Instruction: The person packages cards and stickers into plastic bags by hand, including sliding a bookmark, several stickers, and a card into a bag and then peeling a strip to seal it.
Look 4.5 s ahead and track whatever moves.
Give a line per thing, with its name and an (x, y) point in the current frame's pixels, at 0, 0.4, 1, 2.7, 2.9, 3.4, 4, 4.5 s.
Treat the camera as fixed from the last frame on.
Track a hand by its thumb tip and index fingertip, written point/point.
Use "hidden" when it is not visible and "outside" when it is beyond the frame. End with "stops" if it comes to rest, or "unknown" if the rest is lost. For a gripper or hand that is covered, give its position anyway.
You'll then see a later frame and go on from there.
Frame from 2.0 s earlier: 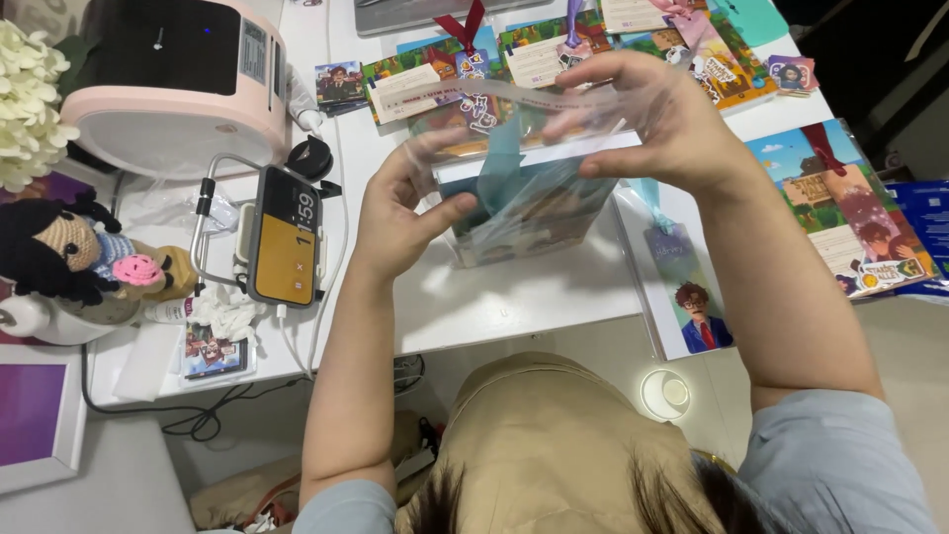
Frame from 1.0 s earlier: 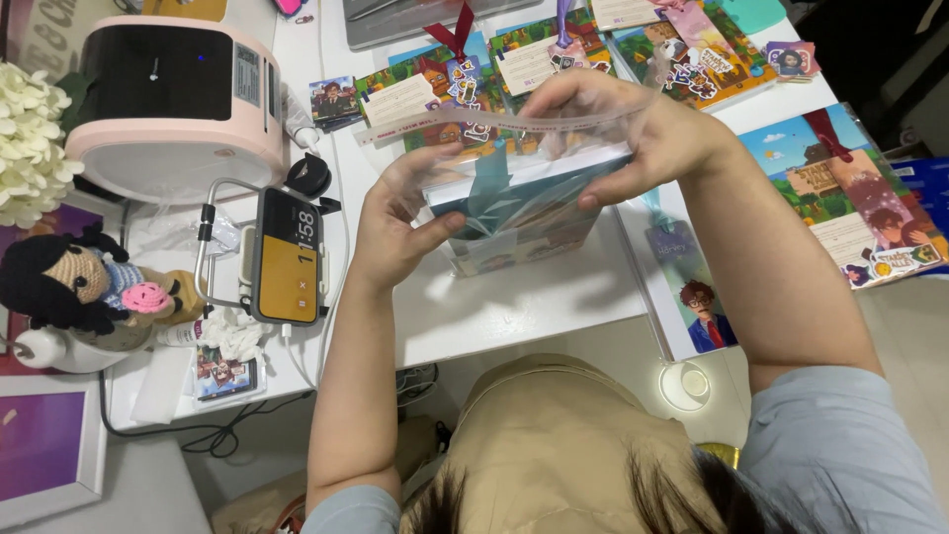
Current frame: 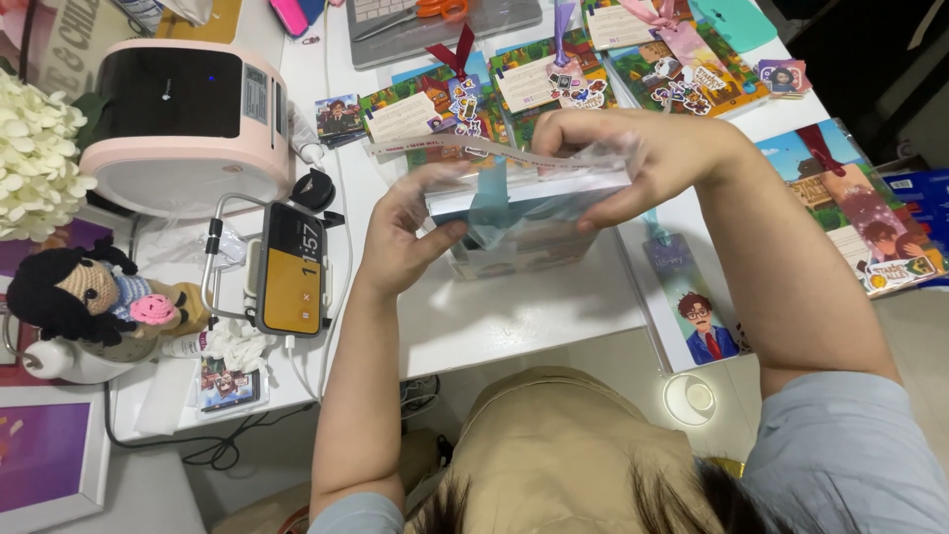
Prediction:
thin adhesive backing strip: (497, 148) (496, 153) (503, 109) (511, 135) (488, 142) (458, 138) (499, 141) (491, 133)
left hand: (466, 222)/(459, 179) (468, 221)/(462, 169) (457, 210)/(447, 152) (480, 206)/(439, 138) (478, 204)/(439, 136) (482, 202)/(448, 142) (481, 195)/(448, 135) (484, 195)/(453, 136)
right hand: (584, 228)/(548, 179) (579, 215)/(563, 176) (634, 187)/(621, 97) unknown

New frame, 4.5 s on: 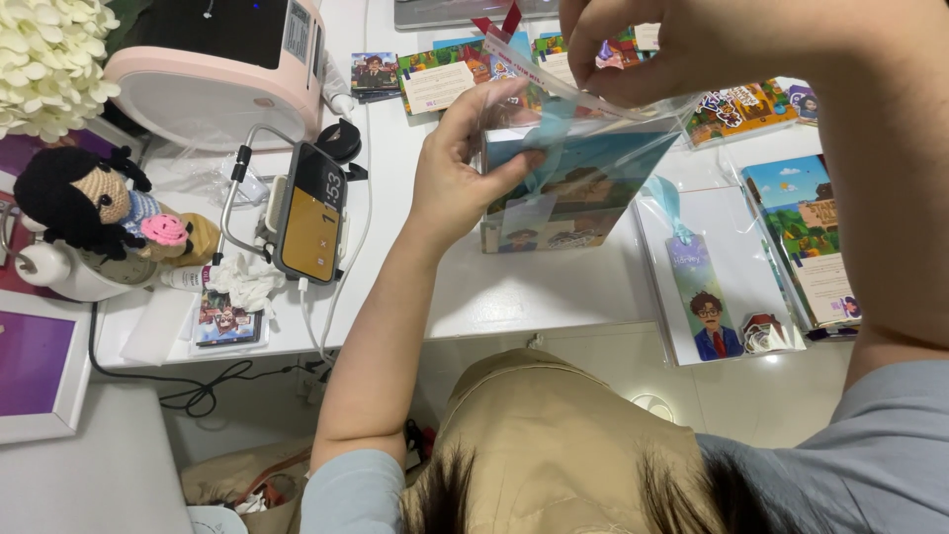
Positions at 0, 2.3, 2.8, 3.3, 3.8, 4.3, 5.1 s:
clear plastic bag with guidebook and bookmark: (568, 181) (581, 176) (578, 173) (582, 144) (551, 250) (507, 259) (511, 287)
thin adhesive backing strip: (564, 89) (601, 79) hidden hidden hidden (544, 394) (537, 416)
left hand: (539, 155)/(523, 87) (512, 164)/(507, 76) (477, 97)/(499, 66) (457, 67)/(482, 71) (452, 293)/(473, 297) (456, 360)/(471, 353) (466, 397)/(464, 392)

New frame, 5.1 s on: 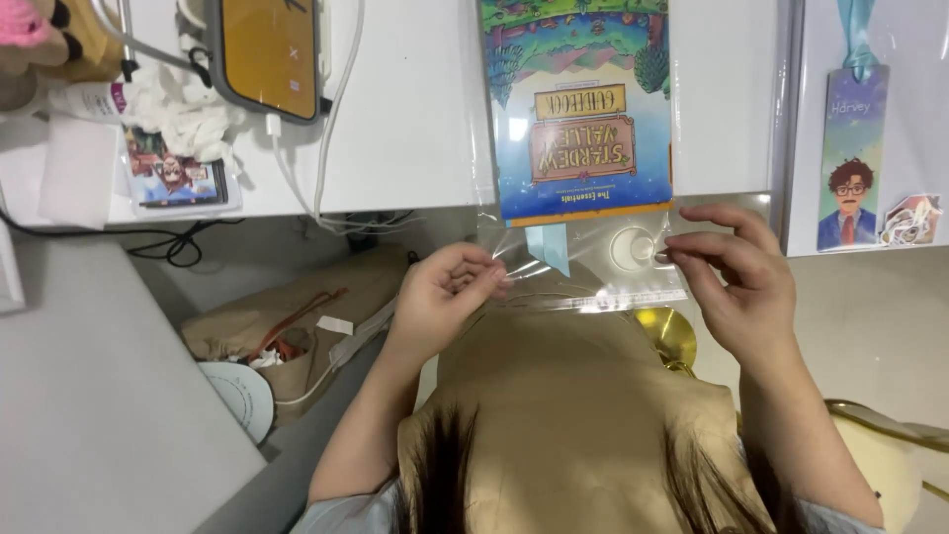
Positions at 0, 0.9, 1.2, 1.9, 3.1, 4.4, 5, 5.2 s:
clear plastic bag with guidebook and bookmark: (578, 126) (579, 132) (577, 136) (578, 89) (601, 102) (600, 102) (595, 104) (589, 103)
thin adhesive backing strip: (593, 303) (590, 304) (594, 302) (580, 283) (595, 303) (750, 262) hidden hidden
left hand: (504, 275)/(500, 266) (467, 307)/(471, 259) (469, 309)/(469, 256) (481, 298)/(463, 239) (511, 309)/(474, 234) (511, 311)/(473, 238) (505, 318)/(482, 251) (493, 324)/(478, 259)
right hand: (681, 247)/(672, 238) (500, 317)/(504, 304) (498, 315)/(502, 301) (502, 312)/(510, 307) (642, 318)/(648, 313) (785, 249)/(785, 236) (670, 236)/(658, 223) (656, 234)/(642, 219)

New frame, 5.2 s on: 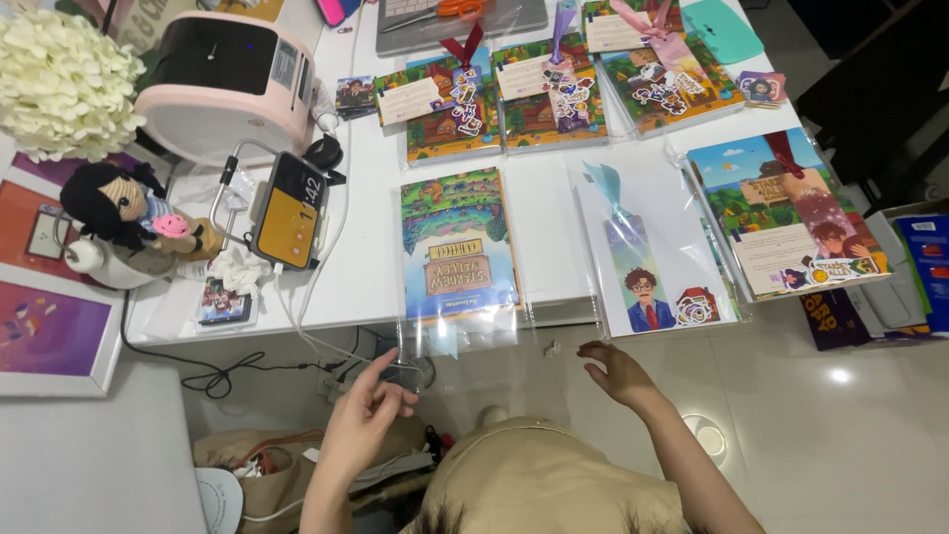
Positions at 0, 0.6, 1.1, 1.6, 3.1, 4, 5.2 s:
left hand: (395, 390)/(395, 350) (378, 375)/(378, 342) (376, 351)/(374, 329) (393, 335)/(395, 329) (394, 327)/(398, 323) (390, 335)/(398, 326) (382, 340)/(388, 338)
right hand: (588, 363)/(578, 354) (576, 357)/(574, 338) (575, 367)/(568, 351) (558, 332)/(539, 314) (518, 320)/(511, 321) (511, 329)/(504, 328) (519, 335)/(517, 334)

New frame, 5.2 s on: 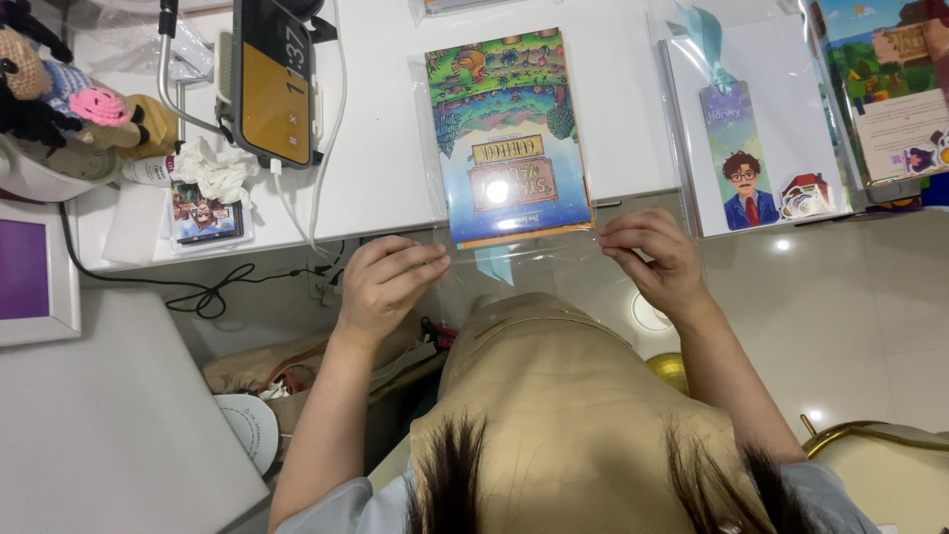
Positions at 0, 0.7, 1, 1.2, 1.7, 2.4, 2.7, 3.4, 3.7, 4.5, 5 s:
left hand: (440, 263)/(450, 260) (443, 268)/(450, 263) (451, 278)/(447, 266) (442, 273)/(448, 275) (434, 259)/(442, 263) (432, 242)/(435, 247) (432, 237)/(434, 246) (436, 232)/(433, 252) (437, 227)/(436, 249) stops
right hand: (602, 245)/(600, 245) (607, 246)/(603, 244) (604, 254)/(602, 250) (604, 256)/(600, 251) (607, 244)/(601, 245) (613, 206)/(606, 213) (608, 198)/(604, 210) (601, 194)/(609, 213) (605, 186)/(616, 205) stops

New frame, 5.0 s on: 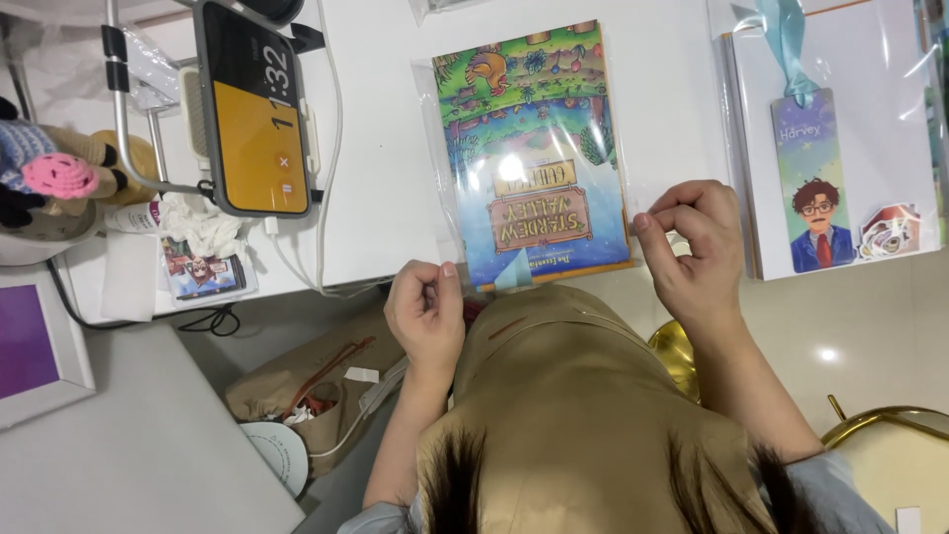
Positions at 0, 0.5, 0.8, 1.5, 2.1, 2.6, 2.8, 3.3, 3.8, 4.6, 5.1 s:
clear plastic bag with guidebook and bookmark: (529, 156) (526, 152) (525, 149) (526, 148) (542, 151) (551, 159) (553, 163) (560, 172) (561, 176) (564, 173) (566, 188)
left hand: (443, 264)/(448, 291) (438, 262)/(442, 292) (440, 261)/(439, 291) (441, 258)/(439, 288) (433, 261)/(423, 262) (557, 248)/(570, 221) (563, 257)/(587, 221) (562, 264)/(611, 223) (564, 269)/(621, 220) (563, 258)/(622, 223) (546, 292)/(622, 263)
right hand: (639, 212)/(648, 244) (639, 209)/(647, 240) (641, 209)/(648, 233) (642, 209)/(645, 233) (671, 201)/(660, 233) (656, 209)/(659, 220) (648, 206)/(658, 212) (647, 201)/(656, 206) (646, 197)/(658, 208) (699, 218)/(691, 210) (645, 271)/(636, 253)

